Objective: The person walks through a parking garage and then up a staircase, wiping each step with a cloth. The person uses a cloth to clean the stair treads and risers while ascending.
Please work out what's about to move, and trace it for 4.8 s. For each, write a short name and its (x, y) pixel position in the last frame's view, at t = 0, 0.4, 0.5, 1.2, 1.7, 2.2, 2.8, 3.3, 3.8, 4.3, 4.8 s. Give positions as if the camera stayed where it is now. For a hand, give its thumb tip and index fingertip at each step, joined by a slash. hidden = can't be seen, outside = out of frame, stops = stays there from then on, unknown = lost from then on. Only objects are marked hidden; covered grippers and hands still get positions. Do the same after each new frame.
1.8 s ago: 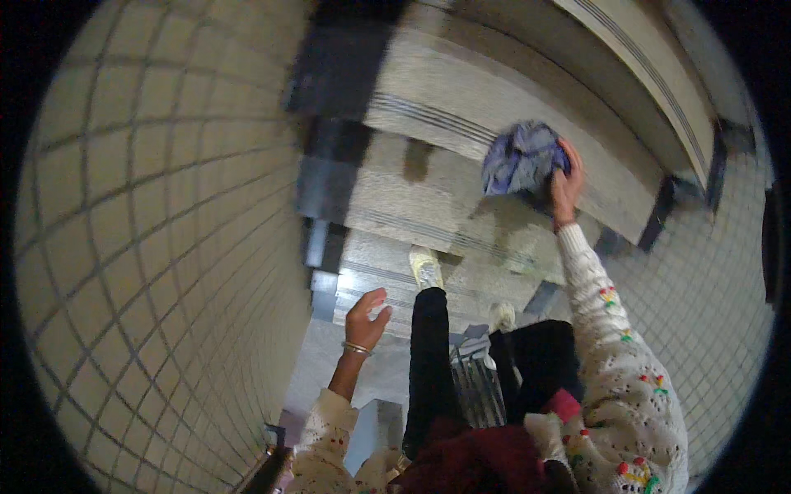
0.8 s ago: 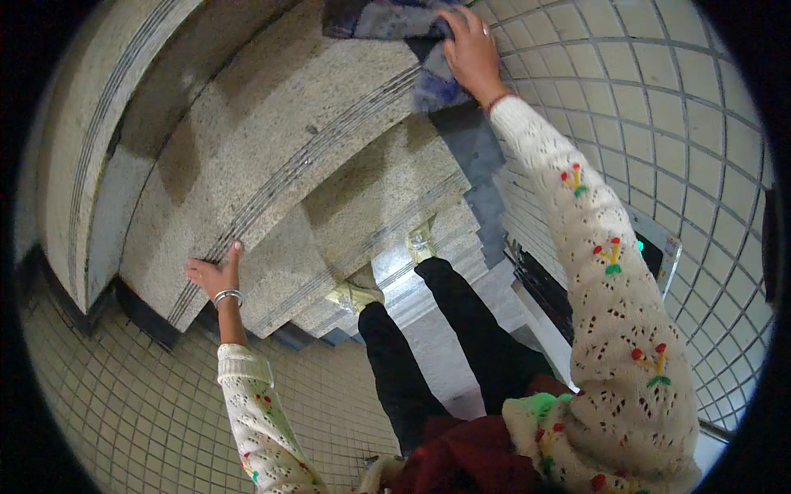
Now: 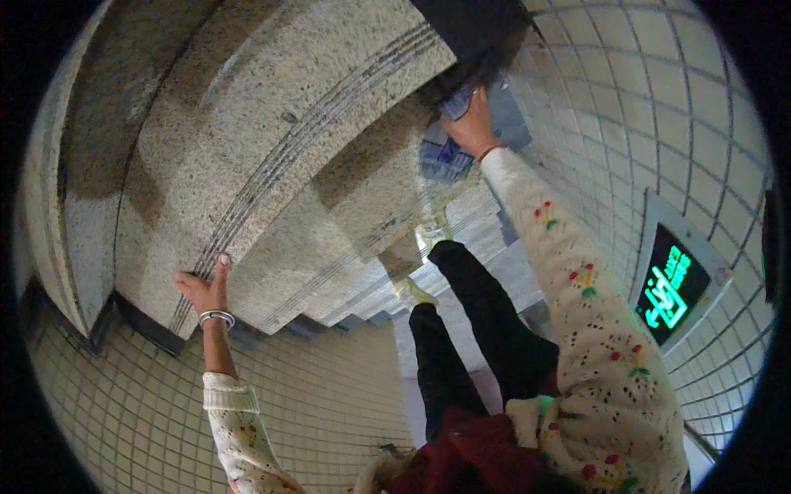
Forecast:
blue and gray checked cloth: (450, 136) (501, 127) (494, 132) (479, 128) (465, 109) (378, 194) (348, 189) (313, 144) (208, 297) (215, 283) (277, 236)
left hand: (225, 256)/(177, 273) (219, 241)/(172, 261) (219, 245)/(171, 261) (201, 230)/(165, 223) (198, 234)/(168, 222) (196, 233)/(156, 237) (372, 361)/(353, 356) (404, 354)/(393, 348) (413, 365)/(410, 362) (405, 360)/(405, 355) (329, 368)/(314, 364)
right hand: (443, 109)/(449, 82) (495, 145)/(509, 134) (483, 150)/(495, 135) (508, 113)/(527, 83) (479, 84)/(480, 63) (385, 186)/(376, 166) (382, 180)/(351, 175) (311, 136)/(299, 123) (190, 300)/(183, 298) (206, 275)/(203, 269) (274, 236)/(260, 216)

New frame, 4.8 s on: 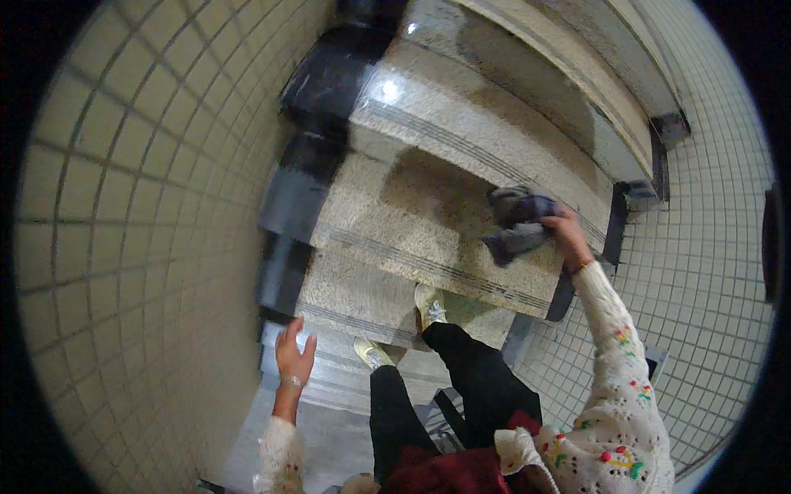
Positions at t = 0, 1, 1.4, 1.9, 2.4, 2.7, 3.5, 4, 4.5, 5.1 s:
blue and gray checked cloth: (519, 220) (581, 168) (392, 32) outside outside (531, 4) (652, 165) (635, 130) (491, 31) (600, 109)
left hand: (313, 338)/(299, 318) (390, 119)/(374, 86) (415, 127)/(393, 103) (419, 136)/(394, 106) (400, 142)/(381, 107) (384, 154)/(365, 119) (352, 158)/(331, 134) (354, 158)/(333, 134) (355, 167)/(337, 139) (349, 160)/(334, 134)
right hand: (543, 219)/(539, 207) (599, 163)/(599, 166) (413, 44)/(411, 34) outside outside (555, 4)/outside (667, 171)/(668, 174) (642, 127)/(646, 127) (470, 31)/(461, 14) (584, 120)/(586, 107)

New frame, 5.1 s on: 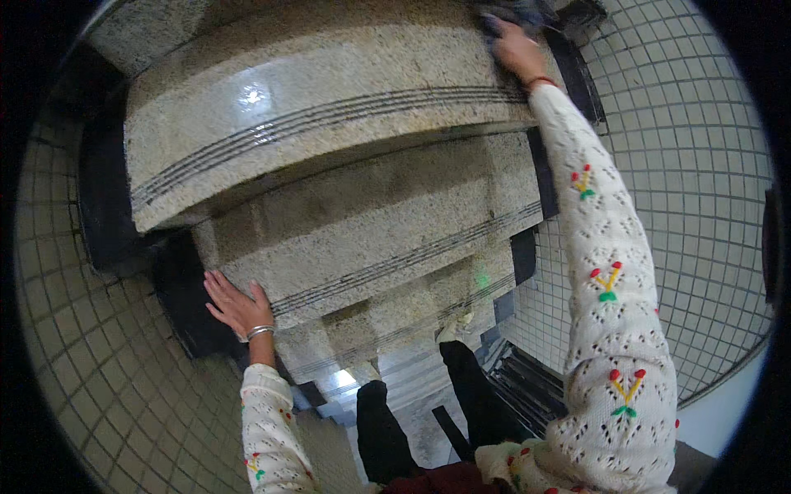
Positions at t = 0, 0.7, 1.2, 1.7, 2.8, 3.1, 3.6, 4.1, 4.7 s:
blue and gray checked cloth: (514, 15) (520, 65) (502, 25) (485, 28) (461, 63) (405, 65) (386, 32) (457, 118) (356, 110)
left hand: (249, 280)/(214, 270) outside outside outside (370, 126)/(345, 72) (394, 210)/(373, 156) (446, 345)/(427, 324) (399, 341)/(383, 319) (413, 343)/(401, 324)
right hand: (497, 41)/(491, 19) (522, 82)/(529, 66) (556, 7)/(562, 6) (505, 19)/(514, 19) (469, 62)/(473, 35) (416, 62)/(414, 32) (407, 56)/(397, 35) (517, 126)/(524, 113) (365, 99)/(371, 66)

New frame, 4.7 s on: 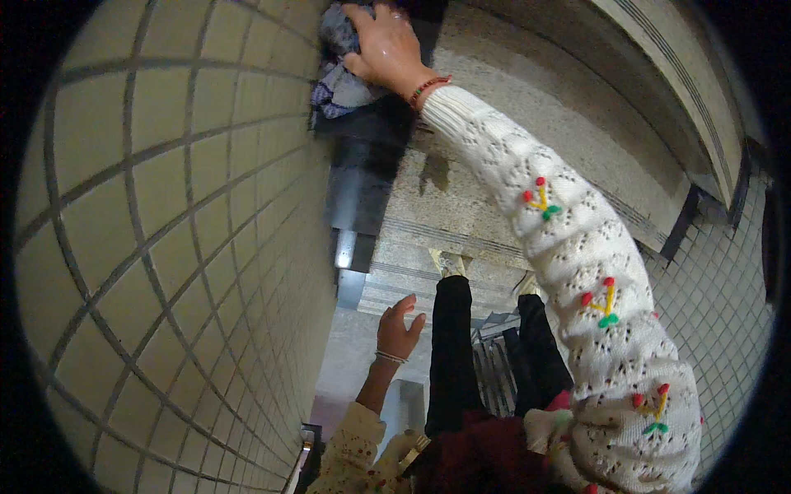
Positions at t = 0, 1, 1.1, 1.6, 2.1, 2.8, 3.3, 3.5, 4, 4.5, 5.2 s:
blue and gray checked cloth: (346, 68) (564, 140) (613, 148) (659, 225) (567, 155) (504, 160) (463, 165) (383, 139) (395, 232) (349, 192) (599, 237)
left hand: (421, 317)/(412, 297) (511, 180)/(491, 121) (508, 175)/(482, 113) (500, 173)/(467, 105) (514, 180)/(494, 111) (436, 348)/(428, 334) (419, 351)/(411, 339) (424, 353)/(416, 341) (429, 346)/(424, 333) (392, 342)/(386, 330) (472, 267)/(468, 228)
right hand: (351, 56)/(350, 12) (585, 150)/(584, 129) (627, 164)/(634, 146) (664, 232)/(680, 230) (583, 170)/(588, 145) (435, 74)/(412, 35) (468, 181)/(480, 154) (391, 142)/(390, 117) (392, 241)/(370, 253) (358, 207)/(342, 194) (612, 245)/(624, 232)

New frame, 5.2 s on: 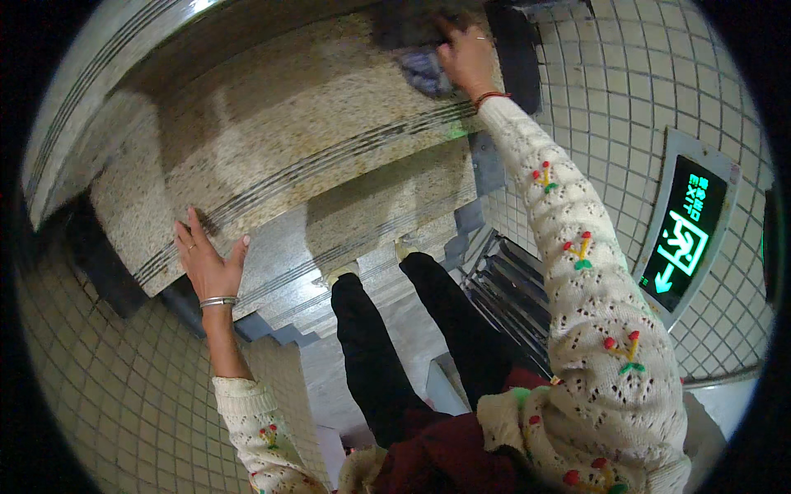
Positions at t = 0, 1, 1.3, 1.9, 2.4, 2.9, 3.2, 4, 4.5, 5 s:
blue and gray checked cloth: (423, 54) (524, 88) (459, 66) (149, 291) (194, 278) (386, 179) (448, 129) (460, 158) (446, 162) (384, 166)
left hand: (244, 238)/(188, 209) (239, 247)/(193, 204) (272, 216)/(212, 197) (276, 335)/(253, 327) (313, 329)/(301, 317) (280, 329)/(268, 315) (291, 303)/(253, 274) (292, 305)/(235, 293) (294, 304)/(237, 286) (287, 298)/(232, 277)
right hand: (442, 44)/(437, 15) (524, 105)/(540, 78) (443, 100)/(456, 65) (176, 301)/(152, 306) (204, 267)/(192, 264) (401, 168)/(384, 151) (458, 126)/(468, 110) (473, 140)/(485, 114) (460, 140)/(468, 113) (361, 196)/(356, 164)

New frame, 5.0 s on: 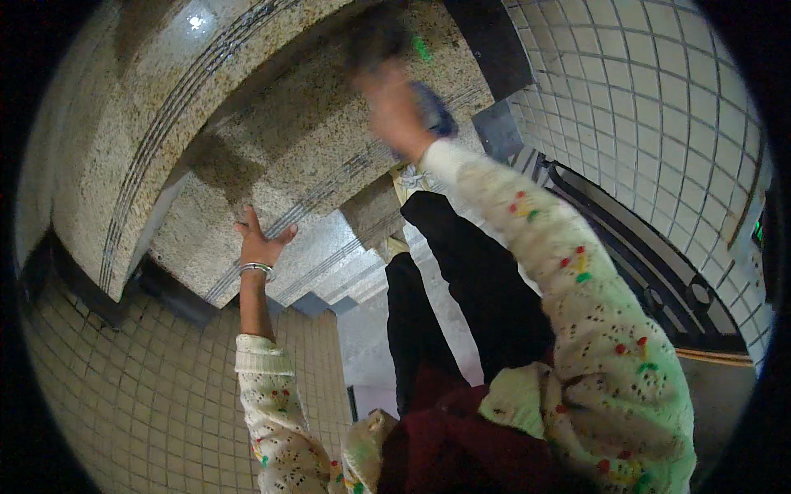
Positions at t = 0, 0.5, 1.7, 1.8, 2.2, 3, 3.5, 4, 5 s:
blue and gray checked cloth: (398, 77) (377, 84) (472, 36) (484, 32) (257, 149) (231, 232) (220, 193) (222, 245) (205, 274)
left hand: (294, 230)/(242, 208) (292, 277)/(261, 252) (407, 272)/(395, 256) (415, 278)/(406, 260) (347, 307)/(338, 292) (328, 315)/(317, 303) (332, 322)/(323, 311) (252, 287)/(240, 279) (306, 306)/(299, 296)
right hand: (376, 114)/(361, 77) (407, 100)/(374, 85) (466, 41)/(477, 11) (468, 43)/(477, 12) (243, 151)/(213, 138) (242, 255)/(237, 266) (184, 209)/(175, 201) (229, 242)/(211, 253) (229, 277)/(209, 273)

